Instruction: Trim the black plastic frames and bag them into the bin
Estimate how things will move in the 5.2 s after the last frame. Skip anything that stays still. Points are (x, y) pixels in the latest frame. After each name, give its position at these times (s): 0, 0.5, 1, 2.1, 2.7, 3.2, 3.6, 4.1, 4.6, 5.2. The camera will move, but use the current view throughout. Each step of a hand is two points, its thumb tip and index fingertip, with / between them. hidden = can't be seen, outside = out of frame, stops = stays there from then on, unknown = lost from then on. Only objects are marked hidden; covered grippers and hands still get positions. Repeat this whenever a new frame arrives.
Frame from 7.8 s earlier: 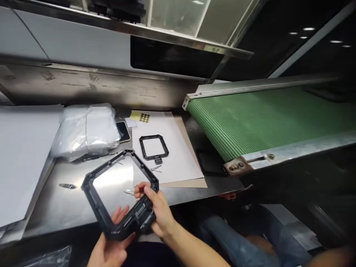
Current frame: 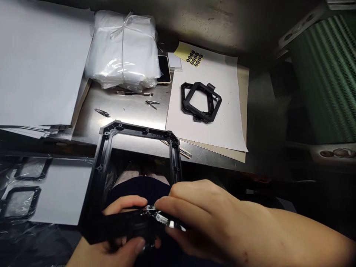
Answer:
silver nail clipper: (163, 218) (152, 226) (190, 123) (181, 121) stops
cream-handled craft knife: (182, 151) (182, 151) (182, 151) (142, 126) (140, 126) (140, 127) (141, 129) (146, 131) (143, 127) (142, 125)
right hand: (168, 225)/(158, 215) (182, 219)/(164, 207) (190, 126)/(188, 121) (142, 131)/(138, 135) (139, 131)/(136, 135) (136, 133)/(135, 136) (136, 133)/(135, 136) (140, 137)/(139, 139) (141, 132)/(142, 135) (158, 130)/(135, 124)

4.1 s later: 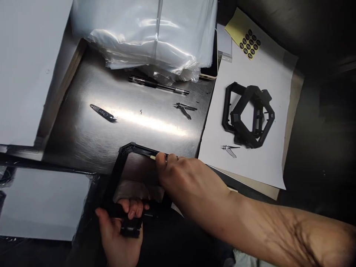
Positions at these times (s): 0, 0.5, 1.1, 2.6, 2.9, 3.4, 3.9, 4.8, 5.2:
black octagonal plastic frame: (140, 185) (141, 187) (140, 186) (141, 185) (142, 185) (141, 184) (141, 184) (139, 188) (132, 189)
cream-handled craft knife: (185, 172) (176, 159) (177, 158) (180, 162) (178, 162) (176, 163) (184, 132) (179, 137) (184, 135)
left hand: (96, 205)/(123, 213) (97, 204)/(126, 214) (95, 206)/(127, 212) (96, 202)/(124, 211) (95, 203)/(126, 214) (93, 203)/(125, 210) (95, 203)/(125, 208) (98, 200)/(122, 210) (90, 193)/(111, 198)
right hand: (168, 173)/(163, 173) (165, 160)/(167, 166) (206, 173)/(160, 148) (196, 179)/(172, 162) (183, 165)/(183, 176) (174, 167)/(184, 178) (189, 142)/(181, 135) (161, 203)/(167, 208) (184, 136)/(179, 134)

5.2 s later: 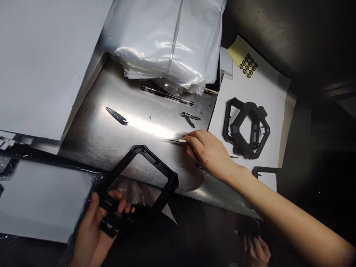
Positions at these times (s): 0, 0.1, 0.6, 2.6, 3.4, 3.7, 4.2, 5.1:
cream-handled craft knife: (190, 142) (191, 143) (169, 157) (172, 156) (173, 173) (173, 165) (170, 163) (171, 161)
left hand: (98, 189)/(118, 196) (98, 188)/(116, 194) (97, 187)/(111, 196) (93, 184)/(108, 199) (100, 183)/(114, 199) (99, 183)/(114, 198) (98, 183)/(115, 197) (99, 183)/(113, 192)
right hand: (188, 142)/(183, 140) (188, 147)/(180, 143) (182, 159)/(169, 158) (181, 167)/(170, 165) (173, 172)/(169, 187) (179, 172)/(164, 157) (187, 174)/(165, 154) (178, 169)/(161, 154)

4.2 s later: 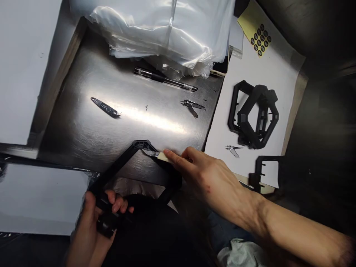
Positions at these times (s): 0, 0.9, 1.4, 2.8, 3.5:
cream-handled craft knife: (171, 160) (172, 158) (193, 143) stops
right hand: (191, 171)/(165, 150) (180, 166)/(160, 151) (164, 146)/(160, 149) (170, 197)/(159, 193) (135, 147)/(139, 155)

